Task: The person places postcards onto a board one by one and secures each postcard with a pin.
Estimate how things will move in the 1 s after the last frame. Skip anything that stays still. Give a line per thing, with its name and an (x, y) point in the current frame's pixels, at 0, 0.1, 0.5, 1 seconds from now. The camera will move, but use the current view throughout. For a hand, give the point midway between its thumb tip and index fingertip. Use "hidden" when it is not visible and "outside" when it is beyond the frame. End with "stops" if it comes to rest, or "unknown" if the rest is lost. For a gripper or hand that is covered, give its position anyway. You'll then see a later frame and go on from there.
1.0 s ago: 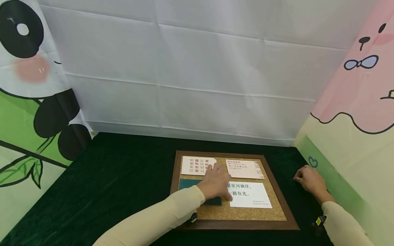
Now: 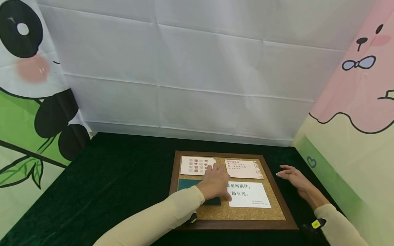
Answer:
small push pin: (277, 175) (273, 176) (261, 183) hidden
right hand: (271, 174) (267, 175) (256, 181) unknown

